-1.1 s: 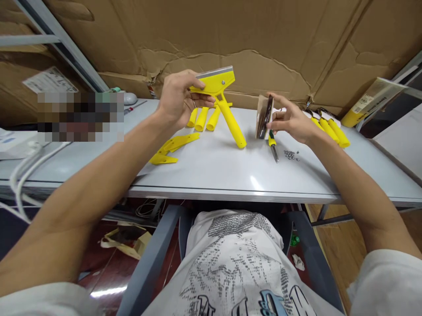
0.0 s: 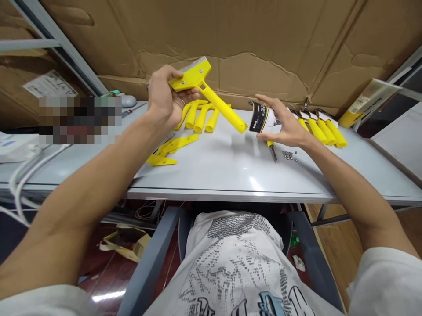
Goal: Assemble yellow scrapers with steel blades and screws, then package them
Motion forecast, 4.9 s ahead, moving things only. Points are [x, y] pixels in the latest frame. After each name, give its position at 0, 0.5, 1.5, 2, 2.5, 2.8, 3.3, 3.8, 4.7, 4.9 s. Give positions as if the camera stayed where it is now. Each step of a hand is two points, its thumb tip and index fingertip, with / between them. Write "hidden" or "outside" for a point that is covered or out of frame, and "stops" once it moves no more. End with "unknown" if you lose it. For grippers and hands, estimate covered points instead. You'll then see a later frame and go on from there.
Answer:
assembled yellow scraper: [208, 91] [203, 88] [211, 89] [228, 98] [237, 100] [236, 96] [238, 106] [240, 112] [261, 128] [262, 129]
black and white packaging sleeve: [264, 119] [259, 119] [254, 114] [263, 106] [272, 98] [269, 88] [260, 110] [255, 113] [247, 121] [247, 120]
left hand: [185, 73]/[185, 77] [178, 70]/[176, 77] [184, 78]/[182, 79] [204, 90]/[201, 89] [215, 101]/[214, 96] [220, 101]/[208, 93] [226, 102]/[214, 96] [234, 109]/[223, 109] [234, 108]/[235, 99] [243, 124]/[240, 108]
right hand: [254, 136]/[254, 95] [256, 133]/[251, 105] [253, 137]/[253, 97] unknown

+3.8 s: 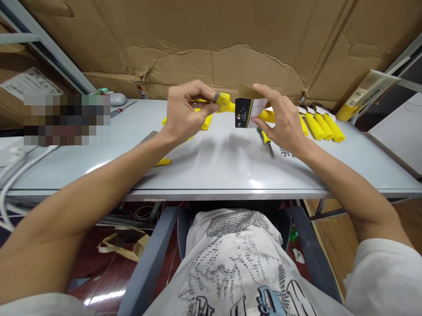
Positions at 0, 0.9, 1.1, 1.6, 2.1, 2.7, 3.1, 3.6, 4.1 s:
assembled yellow scraper: [234, 107] [256, 124] [257, 125] [247, 116] [324, 100] [320, 115] hidden hidden hidden
black and white packaging sleeve: [250, 109] [242, 117] [242, 116] [233, 105] [311, 97] [308, 106] hidden hidden hidden
yellow scraper handle: hidden [170, 115] [170, 115] [170, 115] [170, 115] [170, 115] [170, 115] [172, 117] [163, 94]
left hand: [227, 104]/[216, 105] [227, 103]/[228, 94] [237, 120]/[234, 103] [229, 105]/[221, 104] [220, 107]/[220, 106] [209, 100]/[209, 100] [192, 115]/[182, 108] [196, 115]/[179, 109] [191, 108]/[175, 102]
right hand: [250, 121]/[247, 89] [243, 128]/[252, 109] [242, 126]/[254, 112] [253, 122]/[236, 110] [320, 101]/[321, 95] [317, 111]/[317, 109] [309, 98]/[308, 98] [296, 105]/[293, 105] [295, 107]/[291, 107]

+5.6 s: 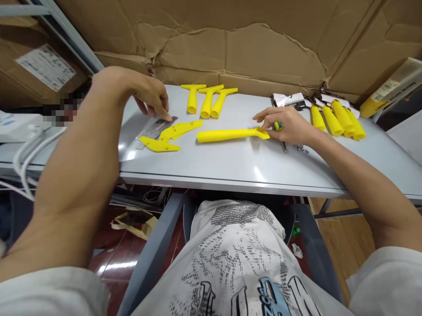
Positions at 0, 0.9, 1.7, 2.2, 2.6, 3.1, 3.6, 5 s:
yellow scraper handle: [234, 134] [237, 140] [237, 140] [237, 140] [237, 140] [237, 140] [237, 140] [238, 116]
steel blade: [158, 126] [162, 124] [248, 94] [264, 111] [260, 123] [266, 124] [267, 124] [275, 112]
left hand: [172, 119]/[166, 109] [175, 128]/[179, 112] [241, 90]/[228, 80] [256, 125]/[247, 125] [255, 138]/[247, 137] [260, 145]/[252, 142] [258, 142]/[253, 140] [252, 124]/[255, 112]
right hand: [267, 133]/[263, 136] [271, 127]/[263, 130] [258, 116]/[256, 100] [269, 109]/[269, 114] [263, 122]/[265, 121] [259, 133]/[263, 123] [260, 124]/[273, 119] [272, 101]/[278, 108]

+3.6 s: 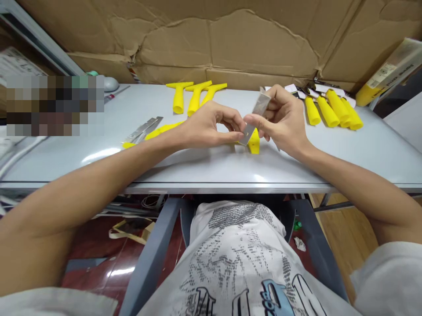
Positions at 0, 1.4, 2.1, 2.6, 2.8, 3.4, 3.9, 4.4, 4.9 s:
yellow scraper handle: [240, 140] [225, 112] [225, 112] [223, 111] [220, 108] [223, 110] [223, 112] [225, 116] [224, 123]
steel blade: [255, 118] [263, 104] [260, 102] [260, 104] [264, 100] [262, 111] [265, 113] [259, 117] [257, 129]
left hand: [249, 139]/[243, 137] [241, 120]/[243, 106] [235, 123]/[253, 109] [231, 119]/[249, 109] [228, 118]/[247, 106] [229, 121]/[248, 113] [229, 120]/[248, 114] [227, 124]/[251, 119] [227, 130]/[257, 127]
right hand: [246, 119]/[263, 113] [259, 92]/[268, 100] [253, 99]/[264, 97] [251, 103]/[262, 75] [255, 96]/[262, 72] [261, 89]/[265, 89] [261, 89]/[265, 90] [256, 99]/[265, 102] [259, 107]/[263, 108]

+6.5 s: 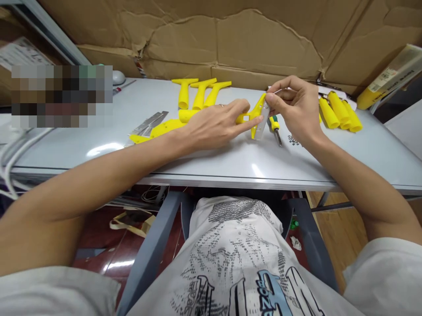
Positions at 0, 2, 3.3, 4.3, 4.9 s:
yellow scraper handle: [228, 117] [199, 79] [218, 100] [222, 103] [224, 108]
steel blade: [262, 121] [230, 71] [250, 94] [254, 91] [261, 103]
yellow clamp plate: [140, 139] hidden [260, 96] [260, 98] [254, 105]
left hand: [235, 127]/[262, 119] [214, 85]/[224, 73] [227, 106]/[244, 100] [230, 109]/[247, 106] [235, 115]/[245, 105]

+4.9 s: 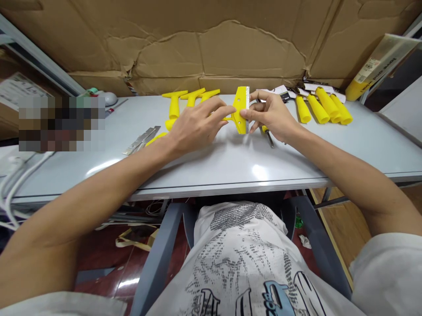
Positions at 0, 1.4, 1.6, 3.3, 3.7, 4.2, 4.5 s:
yellow scraper handle: [212, 117] [214, 129] hidden [216, 135] [217, 135] [217, 135] hidden
steel blade: [247, 107] [245, 120] hidden [249, 131] [249, 131] [250, 131] [245, 128]
yellow clamp plate: [241, 110] [237, 121] hidden [242, 131] [242, 131] [243, 131] [238, 128]
left hand: [224, 122]/[233, 111] [242, 133]/[235, 126] unknown
right hand: [235, 115]/[246, 106] [228, 118]/[241, 117] [246, 117]/[253, 117] [233, 126]/[247, 121] [231, 126]/[247, 125] [236, 125]/[251, 124] [236, 112]/[245, 122]

